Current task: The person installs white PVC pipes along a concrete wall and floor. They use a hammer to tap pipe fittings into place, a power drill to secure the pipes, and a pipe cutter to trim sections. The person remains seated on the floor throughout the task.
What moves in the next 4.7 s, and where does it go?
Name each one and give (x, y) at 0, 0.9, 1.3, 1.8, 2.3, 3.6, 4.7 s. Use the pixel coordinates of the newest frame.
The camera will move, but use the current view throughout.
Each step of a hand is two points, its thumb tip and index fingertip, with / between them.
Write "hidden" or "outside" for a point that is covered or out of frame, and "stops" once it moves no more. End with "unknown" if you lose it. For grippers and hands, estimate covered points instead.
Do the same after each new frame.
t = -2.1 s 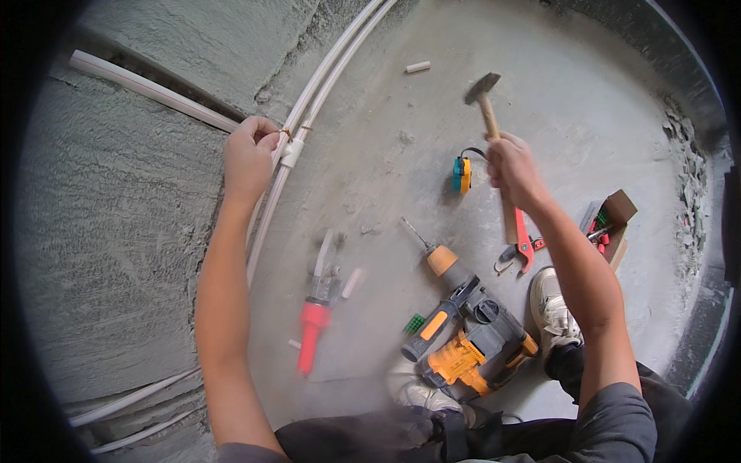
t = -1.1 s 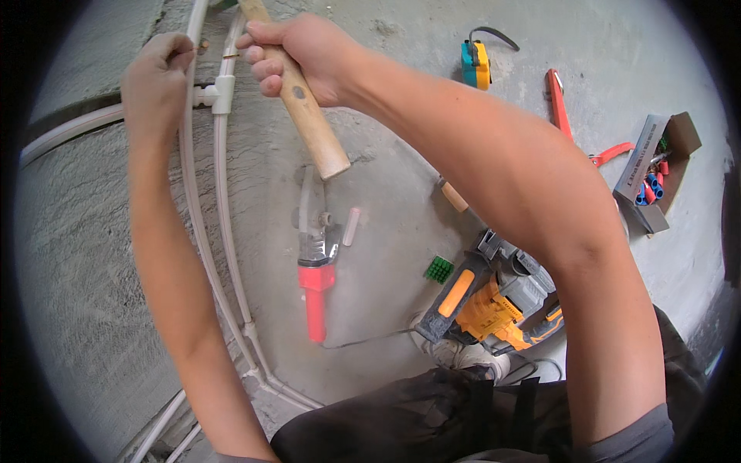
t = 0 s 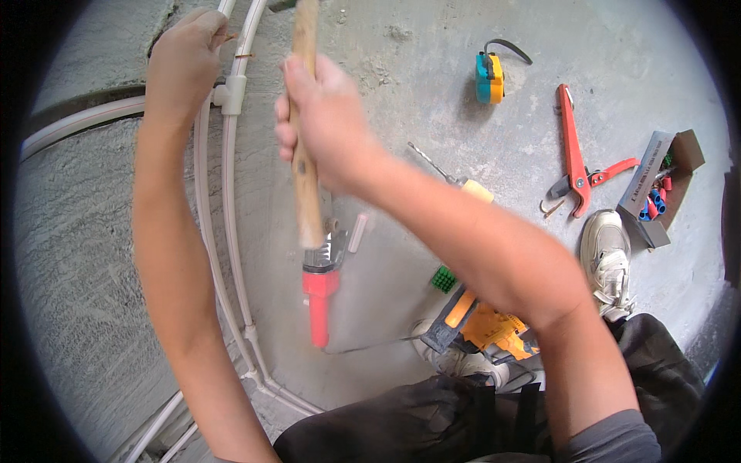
wooden-handled hammer: (304, 104) (254, 125) (263, 121) (279, 123) (257, 137) (253, 127) outside
left hand: (217, 28)/(215, 22) (219, 27)/(218, 23) (219, 76)/(209, 50) (214, 87)/(207, 55) (208, 84)/(208, 62) (214, 83)/(213, 69) (391, 323)/(376, 317)
right hand: (284, 64)/(281, 83) (227, 118)/(242, 122) (242, 114)/(257, 117) (247, 117)/(259, 121) (238, 127)/(252, 130) (234, 130)/(245, 124) (487, 19)/outside

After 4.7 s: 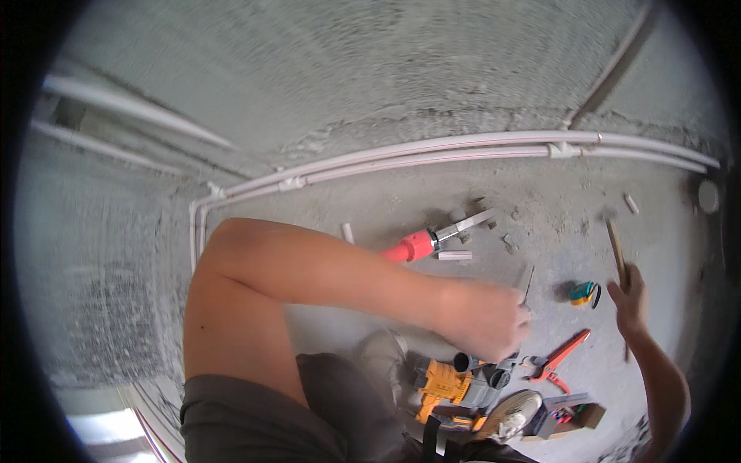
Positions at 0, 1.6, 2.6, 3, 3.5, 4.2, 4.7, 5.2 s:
wooden-handled hammer: (622, 278) hidden (609, 344) (609, 344) (609, 344) hidden hidden hidden
left hand: (487, 332)/(491, 323) outside/(396, 461) (313, 430)/(326, 441) (366, 446)/(364, 441) outside outside outside outside/(210, 458)
right hand: (612, 283)/(617, 267) (535, 282)/(531, 269) (528, 408)/(526, 403) outside outside/(430, 456) (370, 458)/(360, 440) (237, 459)/(220, 454) (207, 430)/(200, 428)

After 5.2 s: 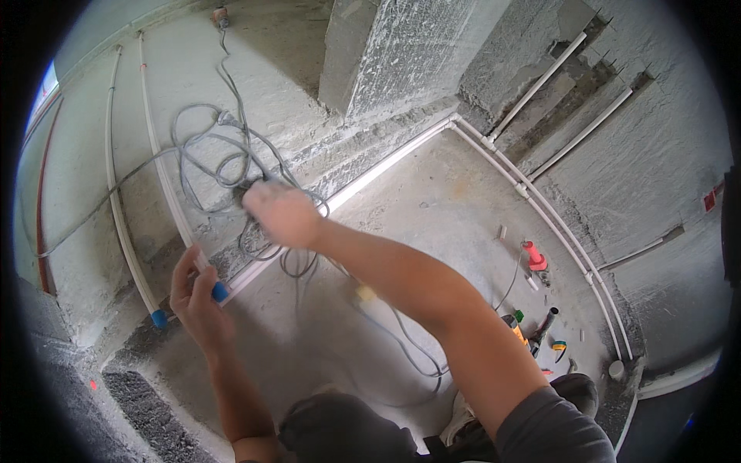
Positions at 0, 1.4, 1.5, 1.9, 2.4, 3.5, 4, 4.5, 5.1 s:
tangled gray power cable: (241, 171) (287, 151) stops
white pipe with blue cap and red band: (156, 156) (168, 161) (165, 156) (166, 148) (159, 137) (158, 141) (165, 140) (158, 137) (172, 166)
white pipe with blue cap: (110, 174) (110, 174) (110, 174) (110, 174) (110, 174) (110, 177) (108, 158) stops
left hand: (206, 272)/(198, 249) (232, 257)/(215, 241) (231, 258)/(214, 243) (172, 228)/(164, 224) (175, 161)/(170, 158) (115, 202)/(109, 204) (155, 115)/(148, 124) stops
right hand: (263, 218)/(255, 204) (219, 208)/(201, 173) (198, 213)/(190, 182) (197, 217)/(189, 186) (192, 221)/(191, 180) (187, 220)/(194, 175) (188, 210)/(195, 180) (190, 220)/(193, 187) (194, 226)/(208, 204)

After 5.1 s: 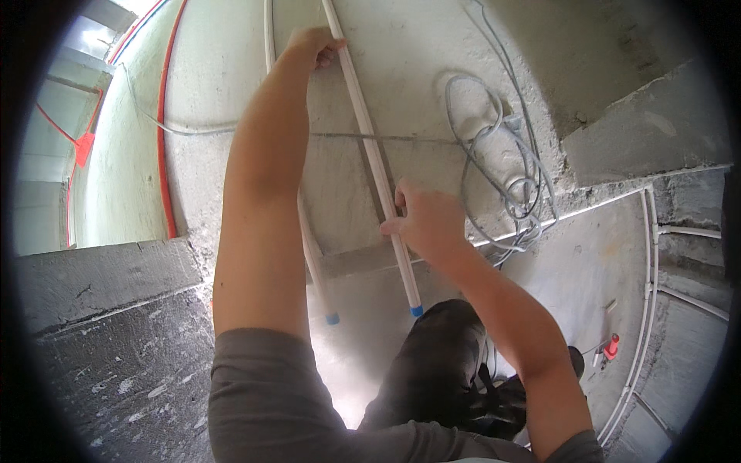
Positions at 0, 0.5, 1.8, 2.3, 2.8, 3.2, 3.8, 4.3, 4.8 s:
orange and gray power drill: hidden hidden hidden (532, 388) (558, 411) (572, 441) (586, 413) (574, 165) (520, 78)
white pipe with blue cap and red band: (362, 122) (364, 128) (348, 114) stops
left hand: (346, 42)/(330, 50) (333, 39)/(326, 45) (450, 403)/(449, 369) (479, 415)/(485, 391) outside outside (523, 413)/(496, 339) (434, 146)/(419, 134) (426, 103)/(399, 95)
right hand: (385, 227)/(406, 207) (383, 199)/(408, 197) (555, 348)/(555, 310) (507, 409)/(497, 399) (557, 421)/(562, 415) outside/(572, 460) unknown

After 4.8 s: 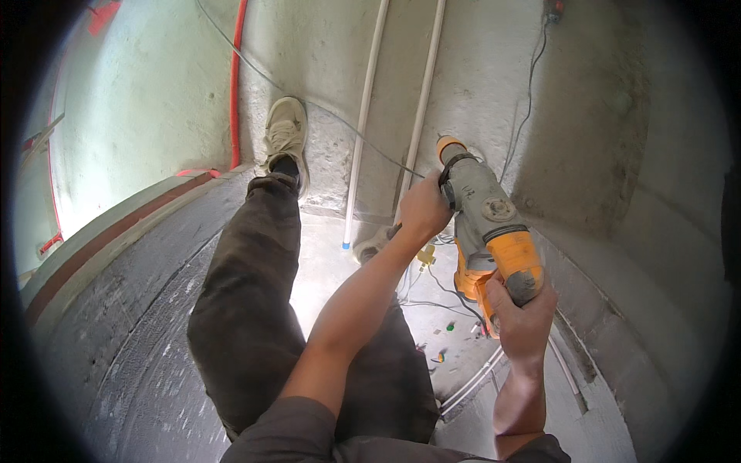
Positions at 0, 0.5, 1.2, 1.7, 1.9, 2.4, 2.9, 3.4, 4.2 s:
orange and gray power drill: (486, 220) (487, 199) (499, 234) (500, 211) (500, 196) (501, 170) (499, 153) (490, 170) (494, 153)
left hand: (448, 198)/(440, 180) (441, 179)/(435, 173) (452, 200)/(442, 192) (444, 185)/(439, 175) (447, 177)/(439, 171) (459, 169)/(443, 160) (461, 149)/(447, 151) (456, 164)/(441, 158) (462, 157)/(446, 151)
right hand: (492, 284)/(501, 272) (496, 233)/(502, 227) (514, 283)/(524, 266) (508, 255)/(521, 232) (514, 229)/(520, 217) (504, 177)/(509, 172) (498, 140)/(504, 136) (479, 174)/(483, 159) (483, 149)/(491, 148)

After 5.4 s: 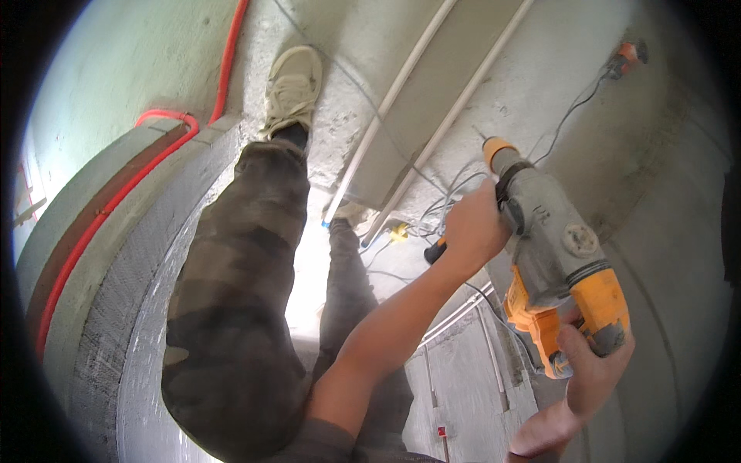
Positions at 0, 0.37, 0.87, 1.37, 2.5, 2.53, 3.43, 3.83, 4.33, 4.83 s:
orange and gray power drill: (553, 243) (511, 216) (480, 185) (480, 180) (483, 192) (485, 191) (484, 203) (480, 203) (486, 197) (481, 177)
white pipe with blue cap: (396, 90) (396, 90) (396, 90) (396, 90) (375, 107) (376, 108) (372, 112) (384, 96) (392, 91) (400, 83)
left hand: (499, 212)/(487, 197) (462, 186)/(446, 170) (436, 162)/(421, 153) (435, 157)/(421, 152) (358, 153)/(350, 151) (358, 153)/(350, 152) (355, 151)/(349, 150) (357, 154)/(353, 151) stops
right hand: (567, 330)/(580, 304) (527, 316)/(555, 284) (501, 265)/(518, 236) (495, 256)/(512, 222) (489, 263)/(509, 226) (488, 265)/(508, 229) (491, 297)/(526, 242) (501, 297)/(526, 256) (499, 301)/(537, 253) (499, 256)/(520, 234)

